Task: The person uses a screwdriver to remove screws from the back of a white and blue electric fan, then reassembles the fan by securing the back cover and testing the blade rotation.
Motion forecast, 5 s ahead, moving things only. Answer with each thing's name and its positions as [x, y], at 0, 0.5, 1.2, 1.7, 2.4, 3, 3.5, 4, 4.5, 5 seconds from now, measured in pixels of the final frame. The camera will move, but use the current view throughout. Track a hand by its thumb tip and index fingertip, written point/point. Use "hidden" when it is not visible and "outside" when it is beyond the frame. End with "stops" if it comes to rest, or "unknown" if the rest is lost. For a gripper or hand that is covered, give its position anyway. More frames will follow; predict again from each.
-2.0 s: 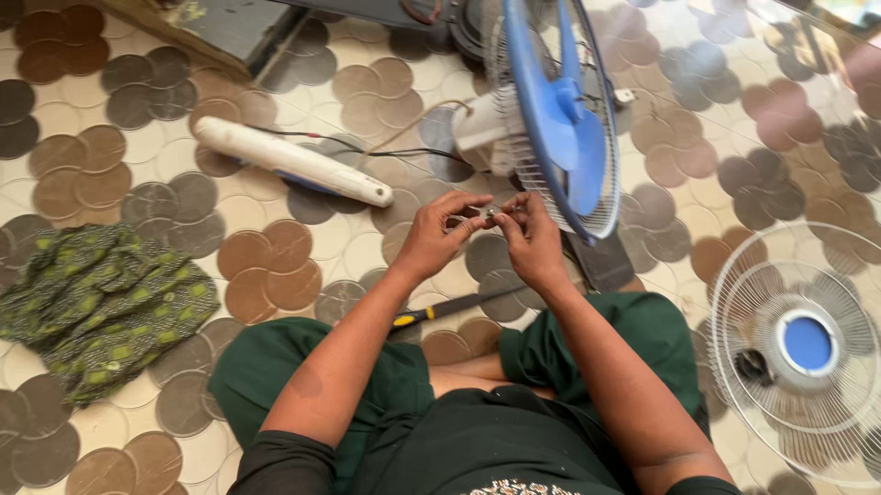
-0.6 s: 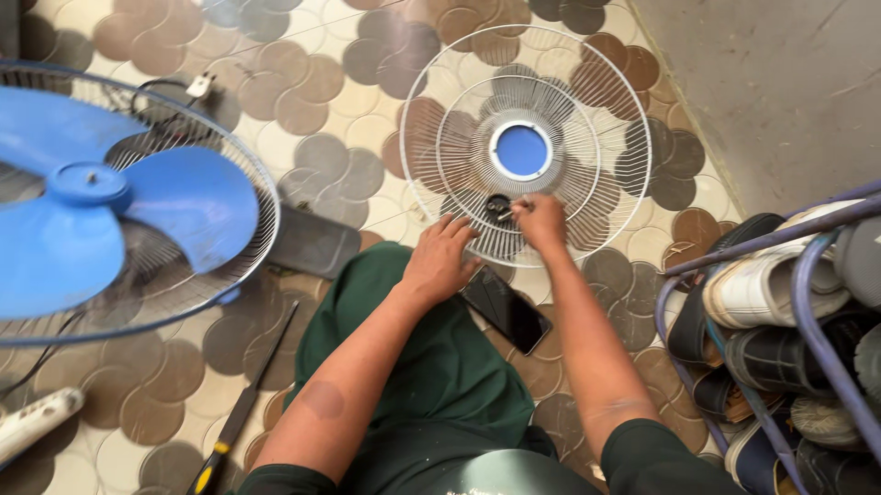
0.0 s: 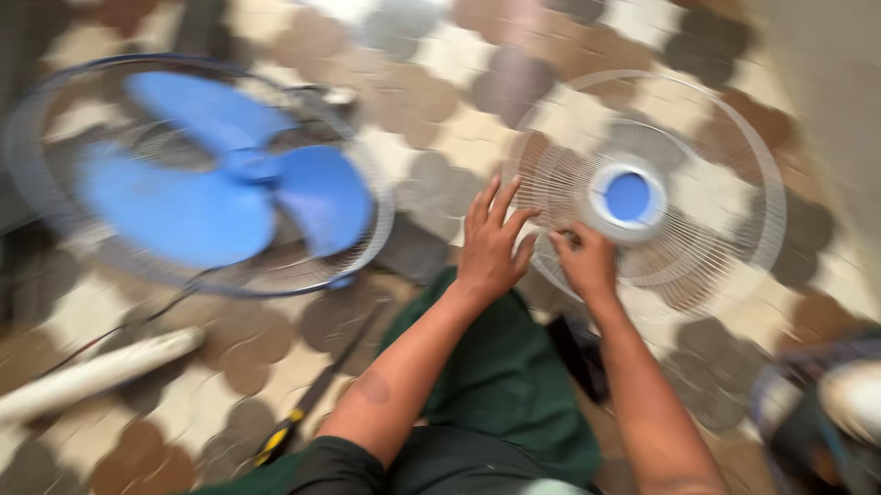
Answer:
blue and white electric fan: [249, 168] [249, 168] [209, 218] outside outside stops
black power cord with red tape: [306, 103] [306, 103] [306, 103] [306, 103] [306, 103] [291, 105] [182, 94] [55, 336] [197, 268] [190, 312]
small metal fan part: [607, 256] [625, 255] [625, 255] [625, 255] [625, 255] hidden hidden hidden hidden hidden
thin metal rod: hidden hidden hidden [174, 308] [274, 206] hidden hidden hidden hidden hidden
left hand: [532, 239]/[534, 209] [221, 143]/[124, 96] [103, 349]/[60, 307] outside [132, 363]/[136, 335] [228, 319]/[190, 293] [193, 316]/[168, 297] [139, 333]/[33, 363] [190, 338]/[163, 305] [175, 327]/[137, 293]
right hand: [551, 234]/[558, 229] [387, 189]/[416, 167] [373, 219]/[373, 218] [61, 293]/[86, 289] [279, 212]/[286, 208] [319, 137]/[305, 126] [194, 81]/[157, 55] [50, 314]/[20, 304] [210, 203]/[211, 215] [182, 287]/[197, 295]

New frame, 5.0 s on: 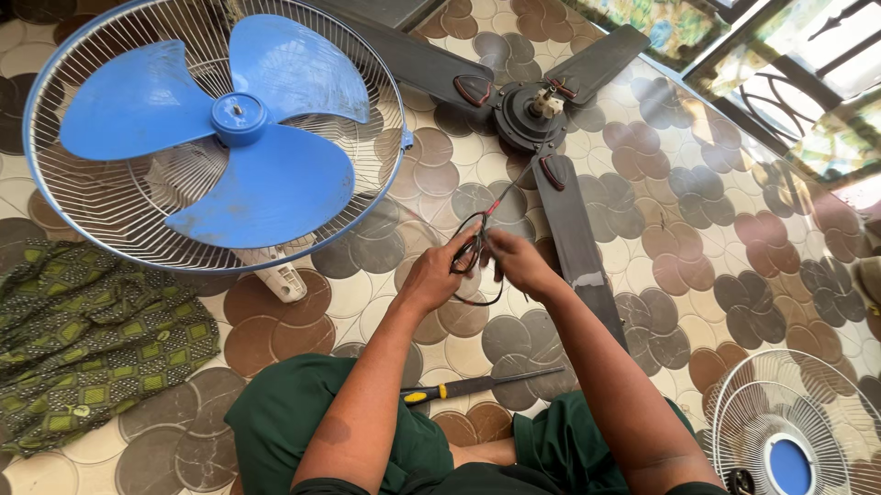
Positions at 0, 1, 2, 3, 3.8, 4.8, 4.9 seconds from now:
black power cord with red tape: [476, 256] [493, 211] [425, 186] [337, 143] stops
thin metal rod: hidden hidden hidden [524, 245] [496, 271] [616, 298] [649, 325]
left hand: [475, 261]/[481, 219] [485, 271]/[488, 248] [454, 183]/[402, 157] [496, 266]/[509, 278] [412, 264]/[388, 242] [563, 342]/[573, 299] [547, 356]/[556, 325]
right hand: [486, 235]/[479, 247] [603, 115]/[593, 117] [447, 56]/[444, 42] [562, 135]/[540, 138] [494, 270]/[486, 282] [616, 314]/[616, 315] [646, 342]/[650, 344]

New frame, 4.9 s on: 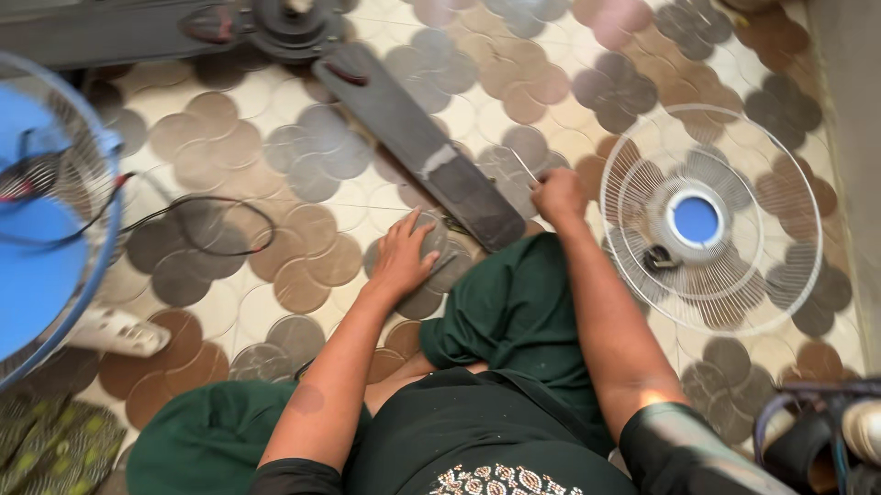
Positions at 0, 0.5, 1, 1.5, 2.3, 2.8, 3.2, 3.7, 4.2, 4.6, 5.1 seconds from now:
dark three-blade ceiling fan: [292, 19] [292, 19] [303, 11] [316, 19] [311, 39] [382, 66] [433, 130] [413, 93] [429, 93] [426, 93] [419, 120]
black and yellow screwdriver: [438, 269] [438, 269] [438, 269] [438, 269] [438, 269] [438, 269] [438, 269] [438, 269] [412, 291] [550, 215] [608, 214]
thin metal rod: [526, 168] [539, 186] [552, 203] [564, 219] hidden hidden hidden hidden hidden hidden hidden
small green patterned rag: hidden [471, 221] hidden hidden [419, 186] [429, 226] [406, 326] [509, 237] stops
left hand: [436, 257]/[431, 224] [476, 249]/[458, 220] [471, 221]/[468, 220] [482, 210]/[441, 198] [425, 264]/[385, 242] [404, 314]/[374, 272] [246, 314]/[238, 284] [266, 271]/[251, 234] [396, 191]/[370, 125] [394, 197]/[374, 137] [382, 223]/[364, 164]
right hand: [532, 186]/[539, 184] [511, 206]/[525, 196] [505, 168]/[499, 177] [490, 189]/[491, 181] [406, 166]/[409, 172] [427, 205]/[429, 216] [375, 274]/[380, 278] [421, 291]/[411, 263] [426, 281]/[414, 274] [576, 217]/[581, 216] [615, 223]/[630, 220]

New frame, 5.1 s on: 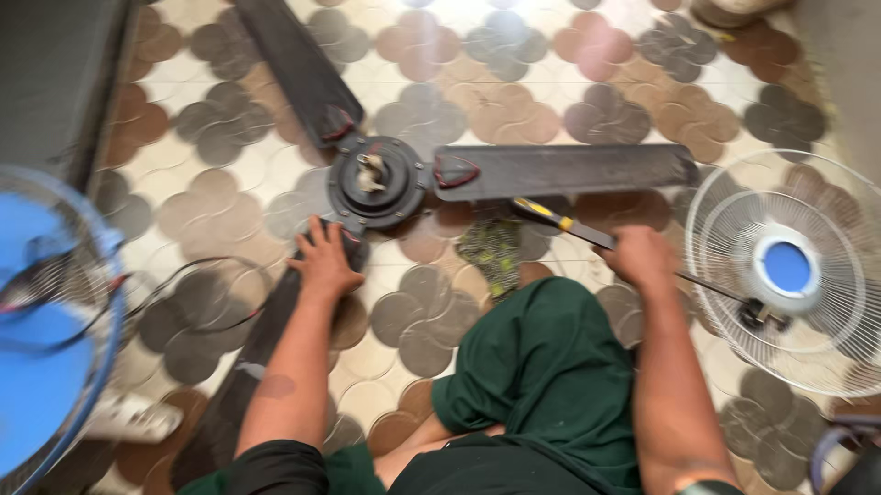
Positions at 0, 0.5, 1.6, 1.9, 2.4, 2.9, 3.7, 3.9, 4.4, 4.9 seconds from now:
dark three-blade ceiling fan: [374, 182] [354, 259] [354, 267] stops
black and yellow screwdriver: [595, 237] [555, 171] [252, 274] [256, 270] [260, 264] [257, 267] [256, 265] [253, 265] [255, 260] [221, 268]
left hand: [361, 279]/[335, 223] [349, 362]/[317, 302] [319, 308]/[328, 297] [318, 307]/[327, 293] [318, 307]/[327, 293] [326, 307]/[327, 294] [324, 304]/[326, 292] [323, 304]/[326, 293] [328, 295]/[319, 287] [325, 296]/[316, 290]
right hand: [595, 252]/[611, 246] [541, 176]/[536, 196] [245, 276]/[254, 269] [247, 268]/[258, 261] [251, 266]/[263, 261] [248, 265]/[259, 262] [247, 264]/[258, 259] [245, 264]/[257, 261] [246, 259]/[257, 251] [196, 271]/[222, 221]

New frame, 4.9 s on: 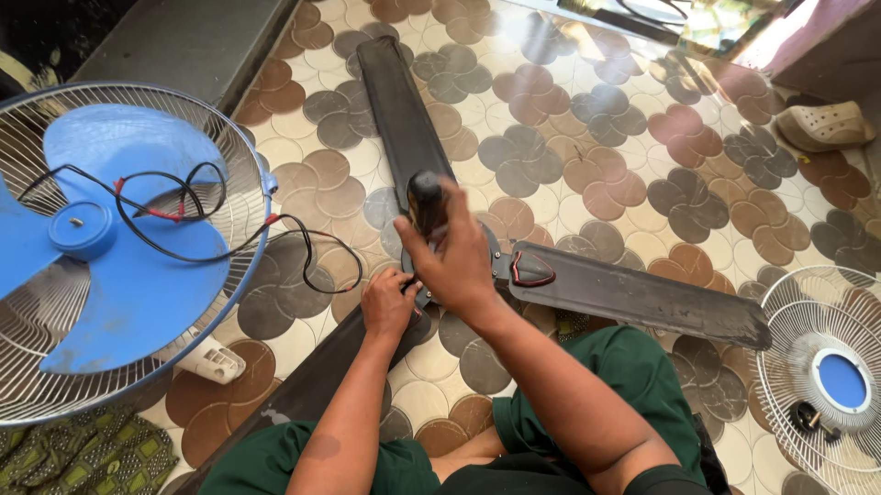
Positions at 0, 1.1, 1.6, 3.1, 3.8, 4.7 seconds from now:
black and yellow screwdriver: [428, 227] [422, 236] [407, 195] [402, 245] [416, 280] [407, 263]
left hand: [419, 284]/[412, 277] [412, 233]/[415, 208] [425, 228]/[423, 219] [412, 258]/[386, 240] [410, 254]/[409, 237] [403, 238]/[394, 216]
right hand: [397, 223]/[428, 188] [414, 209]/[406, 179] [384, 183]/[424, 149] [375, 238]/[396, 199] [399, 269]/[397, 243] [376, 256]/[388, 220]

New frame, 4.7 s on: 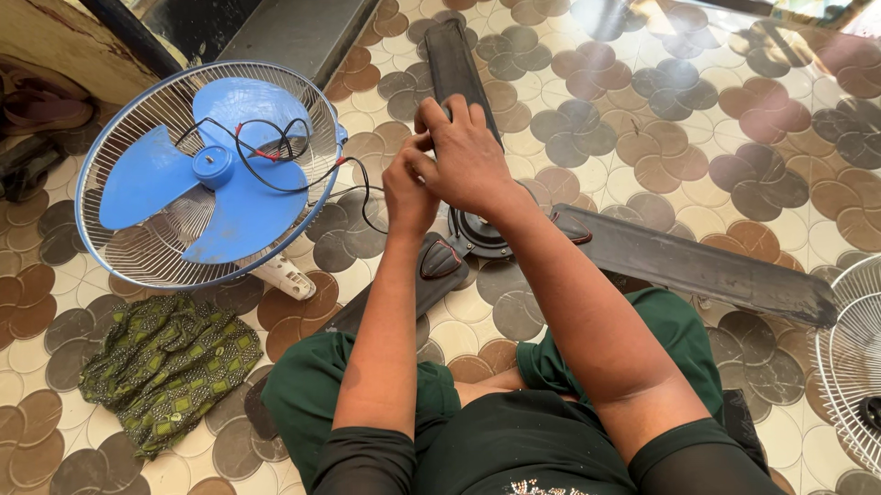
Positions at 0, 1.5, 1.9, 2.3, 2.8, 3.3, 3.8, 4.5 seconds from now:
black and yellow screwdriver: [440, 172] [436, 159] [440, 168] [443, 163] [430, 144] [502, 173] [490, 177] [477, 180]
left hand: [440, 155]/[434, 137] [448, 153]/[432, 126] [446, 154]/[438, 156] [448, 162]/[442, 133] [452, 173]/[441, 149] [488, 209]/[485, 181] [487, 215]/[483, 199] [480, 213]/[474, 203]
right hand: [413, 156]/[423, 125] [429, 122]/[417, 83] [420, 139]/[441, 100] [440, 161]/[427, 107] [414, 141]/[425, 105] [491, 154]/[520, 118] [492, 166]/[506, 120] [479, 168]/[485, 119]

